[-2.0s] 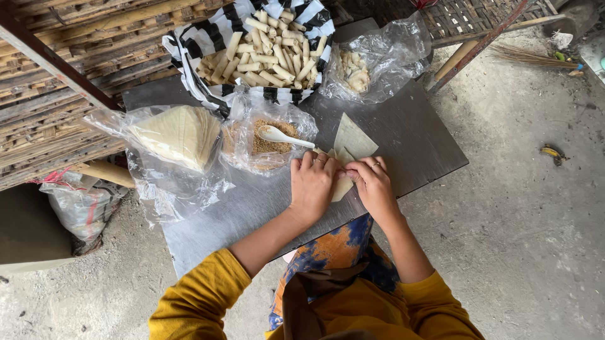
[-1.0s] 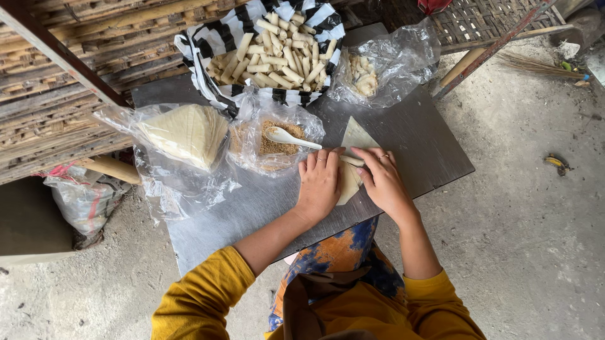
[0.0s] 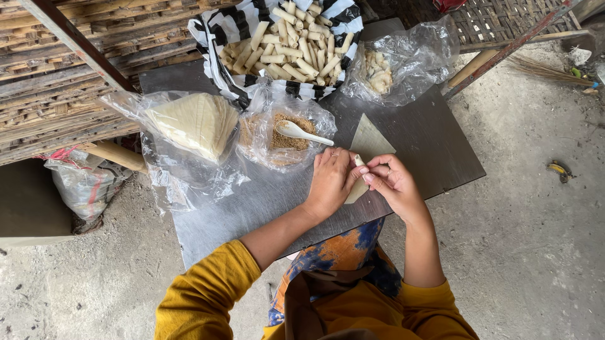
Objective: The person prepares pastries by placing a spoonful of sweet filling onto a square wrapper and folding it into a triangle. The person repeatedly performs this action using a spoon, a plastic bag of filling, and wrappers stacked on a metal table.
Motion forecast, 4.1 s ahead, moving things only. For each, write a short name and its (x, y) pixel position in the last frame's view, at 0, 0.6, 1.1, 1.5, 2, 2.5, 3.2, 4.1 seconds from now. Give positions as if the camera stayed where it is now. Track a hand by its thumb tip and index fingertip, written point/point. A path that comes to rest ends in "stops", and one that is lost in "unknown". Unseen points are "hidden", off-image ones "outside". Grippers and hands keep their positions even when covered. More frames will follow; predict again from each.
white plastic spoon: (300, 133) (300, 133) (307, 125) (303, 120) (307, 121) (307, 123) (390, 144) (395, 142)
left hand: (367, 168)/(355, 160) (366, 175)/(358, 158) (368, 176)/(357, 154) (365, 177)/(356, 157) (365, 176)/(358, 160) (364, 176)/(358, 159) (363, 174)/(361, 146) (363, 174)/(356, 153)
right hand: (369, 177)/(370, 166) (316, 93)/(325, 82) (319, 124)/(322, 117) (313, 117)/(315, 115) (320, 111)/(321, 113) (326, 115)/(325, 116) (409, 145)/(408, 143) (415, 142)/(415, 140)

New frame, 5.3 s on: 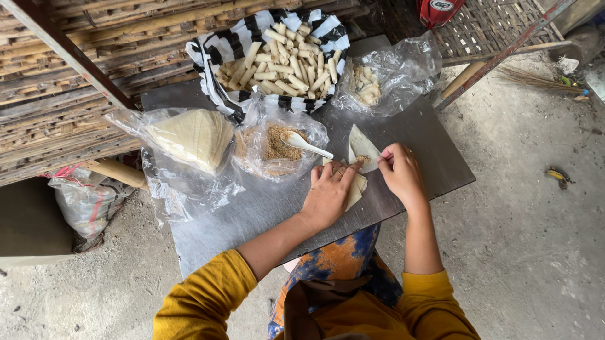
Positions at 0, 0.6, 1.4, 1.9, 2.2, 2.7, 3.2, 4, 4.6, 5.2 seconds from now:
thin pastry wrapper: (363, 151) (362, 148) (357, 146) (359, 144) (367, 148) (370, 146) (364, 145) (365, 142) (365, 140) (355, 126)
left hand: (345, 191)/(359, 162) (344, 188)/(356, 155) (347, 181)/(345, 167) (349, 180)/(348, 160) (354, 179)/(353, 157) (356, 175)/(350, 158) (357, 173)/(350, 155) (351, 155)/(350, 151) (356, 147)/(352, 131) (334, 175)/(331, 156)
right hand: (379, 159)/(385, 156) (372, 155)/(384, 135) (366, 173)/(355, 162) (360, 160)/(358, 156) (355, 153)/(358, 142) (366, 158)/(361, 152) (358, 155)/(359, 154) (358, 150)/(361, 145) (362, 153)/(360, 131) (372, 148)/(356, 121)

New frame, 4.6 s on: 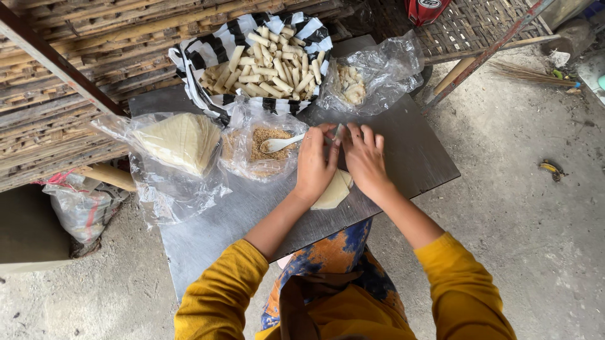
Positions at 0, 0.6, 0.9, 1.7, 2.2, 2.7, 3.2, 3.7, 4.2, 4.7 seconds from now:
thin pastry wrapper: (338, 135) (336, 123) (336, 119) hidden hidden hidden hidden hidden hidden hidden
thin pastry wrapper: hidden (327, 183) (327, 183) (327, 183) (326, 179) (373, 132) (346, 147) (350, 152) stops
left hand: (337, 143)/(333, 127) (317, 172)/(312, 153) (315, 172)/(313, 153) (303, 163)/(305, 158) (305, 167)/(305, 163) (320, 176)/(319, 170) (329, 170)/(317, 160) (334, 162)/(327, 158) (333, 164)/(328, 153) (335, 163)/(329, 153)
right hand: (346, 149)/(343, 127) (356, 143)/(339, 117) (348, 128)/(339, 110) (335, 136)/(331, 131) (329, 194)/(327, 189) (383, 143)/(383, 137) (354, 165)/(348, 156) (360, 125)/(356, 114) (370, 72)/(355, 63) (370, 75)/(353, 68)

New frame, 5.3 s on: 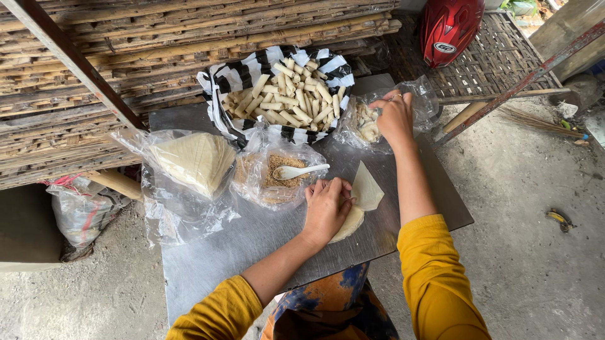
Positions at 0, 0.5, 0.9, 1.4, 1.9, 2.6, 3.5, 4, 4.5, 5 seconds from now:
right hand: (388, 115)/(371, 108) (383, 115)/(367, 110) (382, 117)/(367, 111) (380, 117)/(365, 117) (383, 115)/(367, 106) (383, 120)/(366, 116) (385, 177)/(363, 165) (389, 182)/(369, 171) (383, 187)/(357, 172) (385, 186)/(361, 166)

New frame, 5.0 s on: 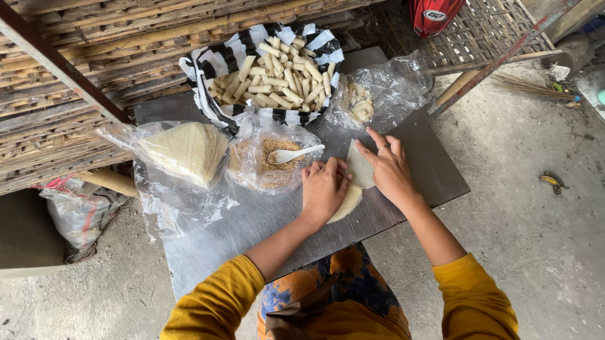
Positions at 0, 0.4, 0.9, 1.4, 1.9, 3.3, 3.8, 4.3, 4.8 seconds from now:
white plastic spoon: (292, 154) (292, 154) (292, 154) (292, 154) (292, 154) (295, 147) (303, 145) (380, 166) (382, 171)
right hand: (382, 165)/(356, 145) (387, 158)/(365, 145) (379, 159)/(354, 142) (383, 166)/(358, 148) (388, 167)/(363, 149) (314, 142)/(312, 140) (329, 139)/(326, 138) (408, 170)/(406, 166) (412, 175)/(411, 170)

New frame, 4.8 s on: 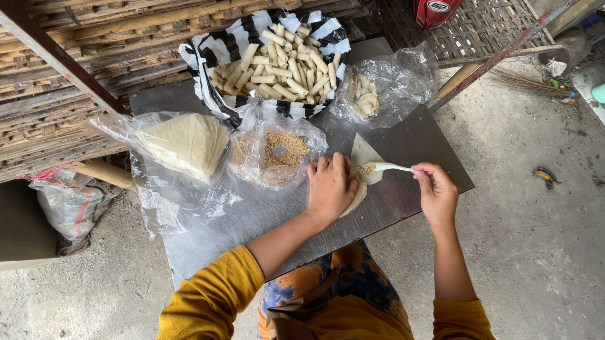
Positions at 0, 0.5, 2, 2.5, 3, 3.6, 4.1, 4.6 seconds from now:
white plastic spoon: (386, 166) (384, 149) (288, 149) stops
left hand: (354, 179)/(345, 164) (355, 179)/(346, 164) (357, 182)/(356, 174) (356, 181)/(357, 176) (356, 180)/(356, 175) (353, 174)/(354, 165) (354, 174)/(354, 166) (354, 172)/(352, 170)
right hand: (416, 170)/(415, 165) (410, 156)/(409, 151) (381, 162)/(389, 150) (379, 160)/(391, 145) (369, 173)/(379, 147) (362, 167)/(370, 146) (367, 170)/(367, 164) (363, 172)/(364, 169)

